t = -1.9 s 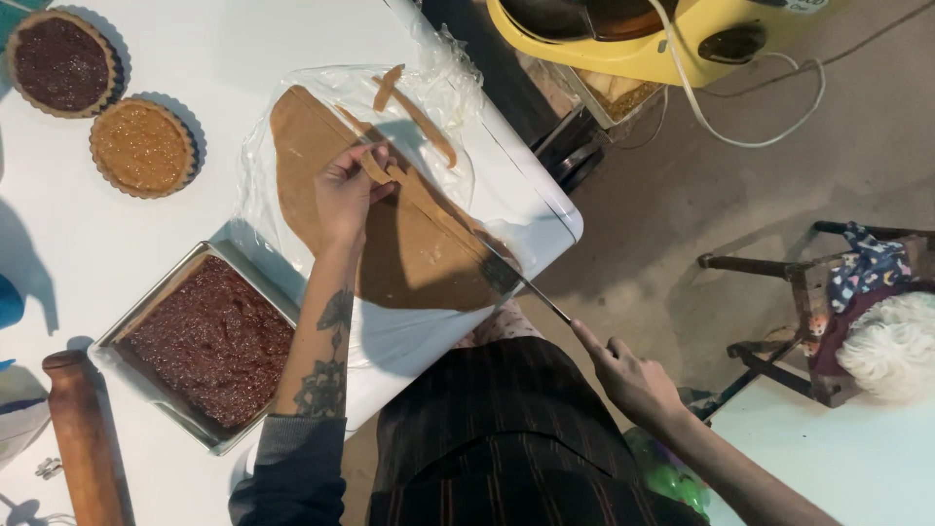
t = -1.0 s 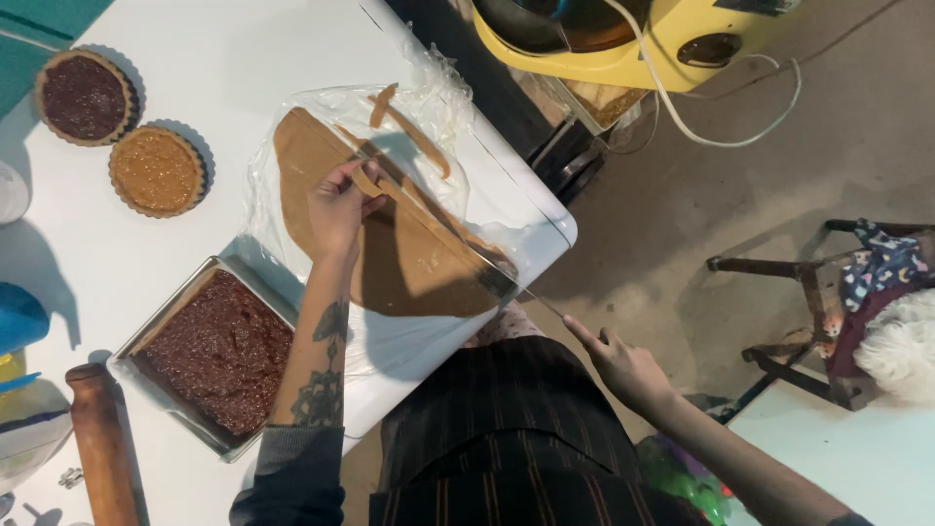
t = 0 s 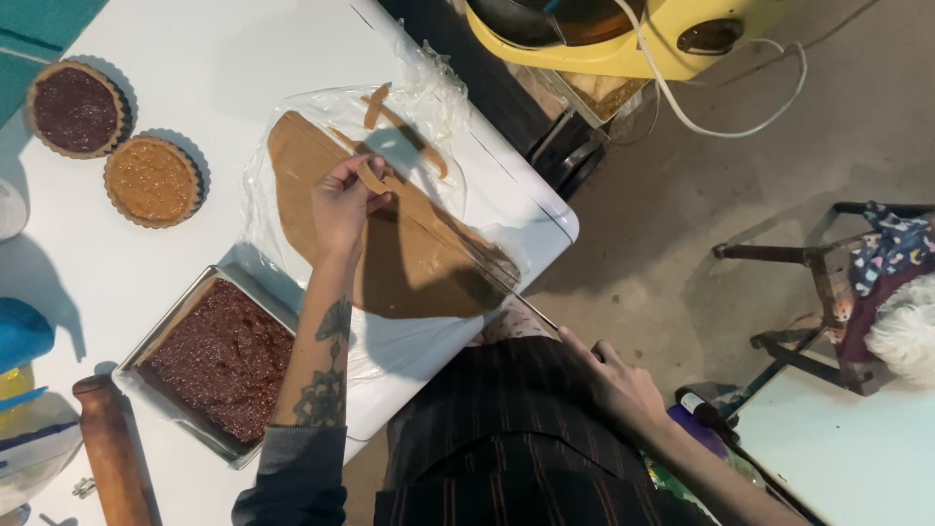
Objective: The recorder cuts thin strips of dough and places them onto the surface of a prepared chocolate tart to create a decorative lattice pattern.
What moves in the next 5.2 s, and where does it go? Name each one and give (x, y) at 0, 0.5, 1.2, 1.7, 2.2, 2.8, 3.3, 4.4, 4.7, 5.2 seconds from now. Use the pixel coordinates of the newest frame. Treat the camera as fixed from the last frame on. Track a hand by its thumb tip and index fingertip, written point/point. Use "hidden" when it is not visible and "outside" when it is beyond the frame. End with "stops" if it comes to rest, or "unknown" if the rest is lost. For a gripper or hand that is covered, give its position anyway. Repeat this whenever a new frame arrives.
large kitchen knife with black handle: (541, 317) (538, 315) (536, 314) (533, 310) (539, 312) (590, 280) (464, 170) (433, 214) stops
long strip of brown dough: (424, 212) (426, 210) (425, 206) (424, 206) (433, 214) (467, 238) (465, 247) (474, 251) (475, 254) (467, 247)
left hand: (377, 161)/(380, 160) (379, 155)/(383, 154) (382, 153)/(385, 153) (387, 154)/(391, 154) (402, 164)/(405, 161) (452, 225)/(450, 210) (451, 246)/(457, 226) (448, 250)/(451, 230) (455, 248)/(456, 229) (430, 231)/(433, 214)
right hand: (587, 380)/(570, 329) (577, 379)/(565, 327) (577, 378)/(565, 324) (584, 369)/(566, 321) (579, 365)/(567, 322) (614, 341)/(612, 304) (535, 217)/(510, 188) (500, 268)/(493, 250) (505, 280)/(504, 267) (507, 272)/(505, 250)

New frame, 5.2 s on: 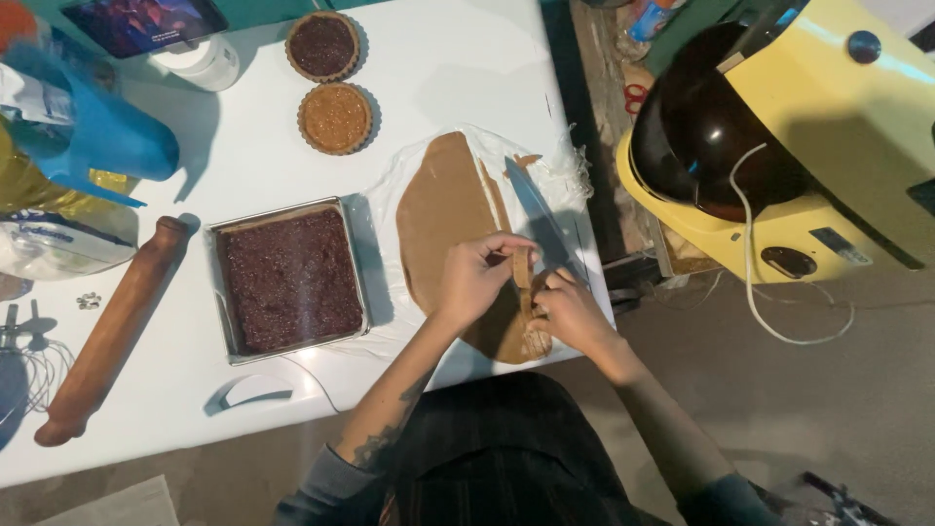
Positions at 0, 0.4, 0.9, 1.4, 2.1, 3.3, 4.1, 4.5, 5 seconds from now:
long strip of brown dough: (524, 289) (522, 288) (530, 300) (546, 315) (542, 349) (412, 356) (395, 321) (369, 328) (318, 296)
left hand: (521, 256)/(531, 246) (518, 255)/(528, 246) (532, 272)/(539, 263) (552, 290)/(553, 280) (533, 343)/(545, 319) (352, 368)/(348, 340) (312, 308)/(329, 300) (288, 355)/(312, 333) (265, 356)/(276, 345)
right hand: (530, 331)/(540, 314) (531, 333)/(538, 320) (540, 346)/(548, 340) (547, 369)/(557, 362) (573, 389)/(586, 375) (521, 352)/(505, 337) (473, 316)/(470, 325) (432, 301)/(437, 312) (367, 242)/(377, 246)

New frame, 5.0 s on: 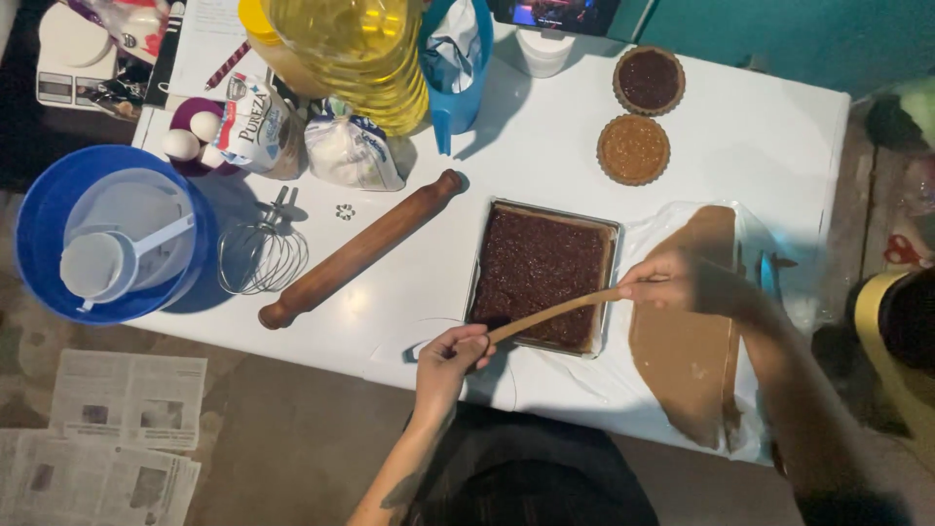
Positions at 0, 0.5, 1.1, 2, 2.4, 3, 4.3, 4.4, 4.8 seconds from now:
long strip of brown dough: (552, 313) (539, 287) (533, 283) stops
left hand: (481, 338)/(485, 331) (478, 323)/(481, 315) (479, 321)/(469, 314) (483, 320)/(466, 316) stops
right hand: (629, 295)/(622, 299) (602, 259)/(598, 260) (597, 253)/(593, 255) (595, 249)/(592, 251) (595, 248)/(591, 252) (594, 249)/(590, 252) (586, 248)/(587, 245) (586, 248)/(587, 246) (591, 252)/(594, 248)

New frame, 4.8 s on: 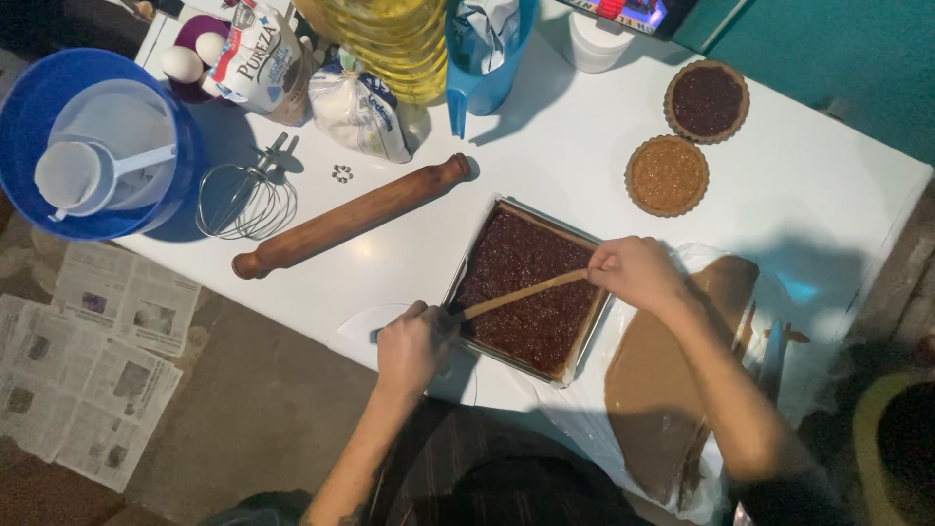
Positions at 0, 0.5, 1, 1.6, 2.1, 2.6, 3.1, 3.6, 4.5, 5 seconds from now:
left hand: (454, 332)/(441, 324) (457, 327)/(445, 318) (456, 320)/(442, 322) (460, 323)/(447, 323) (451, 330)/(446, 320) (447, 346)/(446, 316) (429, 351)/(445, 312) (428, 353)/(440, 318) (425, 351)/(447, 316) (419, 353)/(444, 317)

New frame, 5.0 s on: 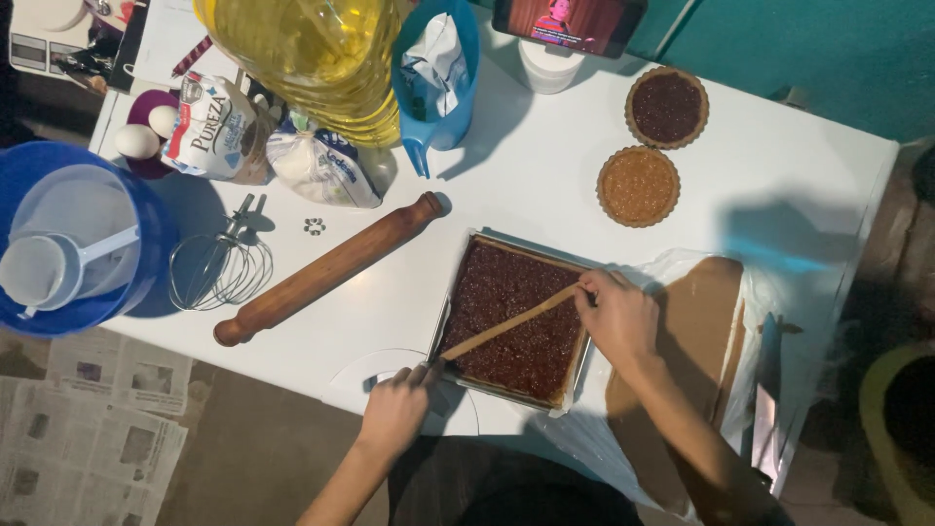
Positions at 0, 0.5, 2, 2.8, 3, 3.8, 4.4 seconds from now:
short piece of brown dough: hidden hidden (598, 429) (648, 522) outside outside (685, 484)
left hand: (413, 398)/(432, 358) (414, 401)/(432, 352) (585, 453)/(587, 410) outside/(634, 515) outside/(632, 517) outside (592, 440)/(610, 425)
right hand: (580, 290)/(586, 283) (579, 289)/(585, 280) (608, 435)/(623, 393) (628, 525)/(640, 497) outside (630, 516)/(634, 498) (669, 490)/(675, 471)

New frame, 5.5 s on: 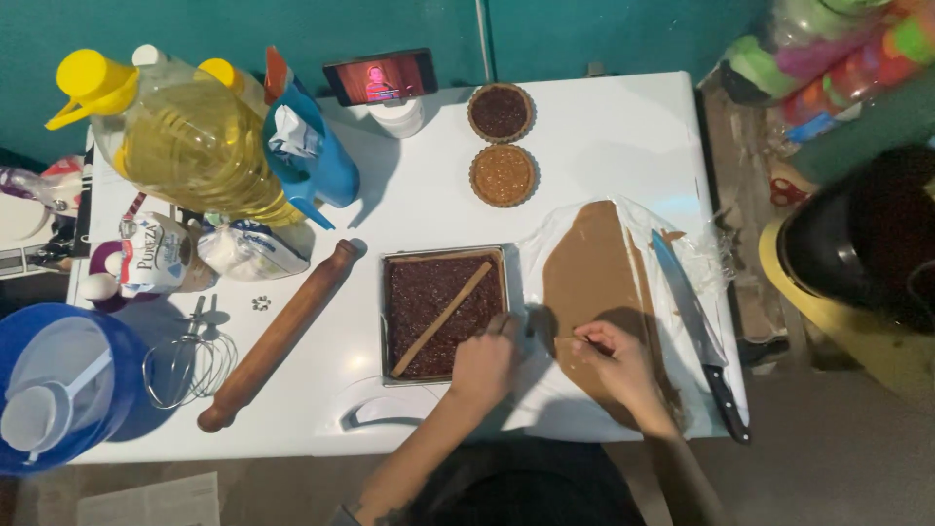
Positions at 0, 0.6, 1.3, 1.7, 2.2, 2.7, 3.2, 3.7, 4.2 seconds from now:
short piece of brown dough: (573, 342) (487, 255) (483, 262) (484, 258) (484, 261) (479, 260) (478, 257) stops
left hand: (511, 359)/(509, 326) (466, 273)/(467, 254) (472, 264)/(470, 266) (475, 259)/(473, 261) (477, 259)/(472, 260) (467, 260)/(464, 254) (466, 272)/(466, 256) stops
right hand: (579, 344)/(579, 334) (494, 249)/(504, 237) (506, 270)/(512, 259) (493, 254)/(510, 245) (485, 252)/(503, 245) (480, 246)/(493, 238) (483, 242)/(492, 233) (485, 269)/(485, 247) (473, 293)/(473, 260)

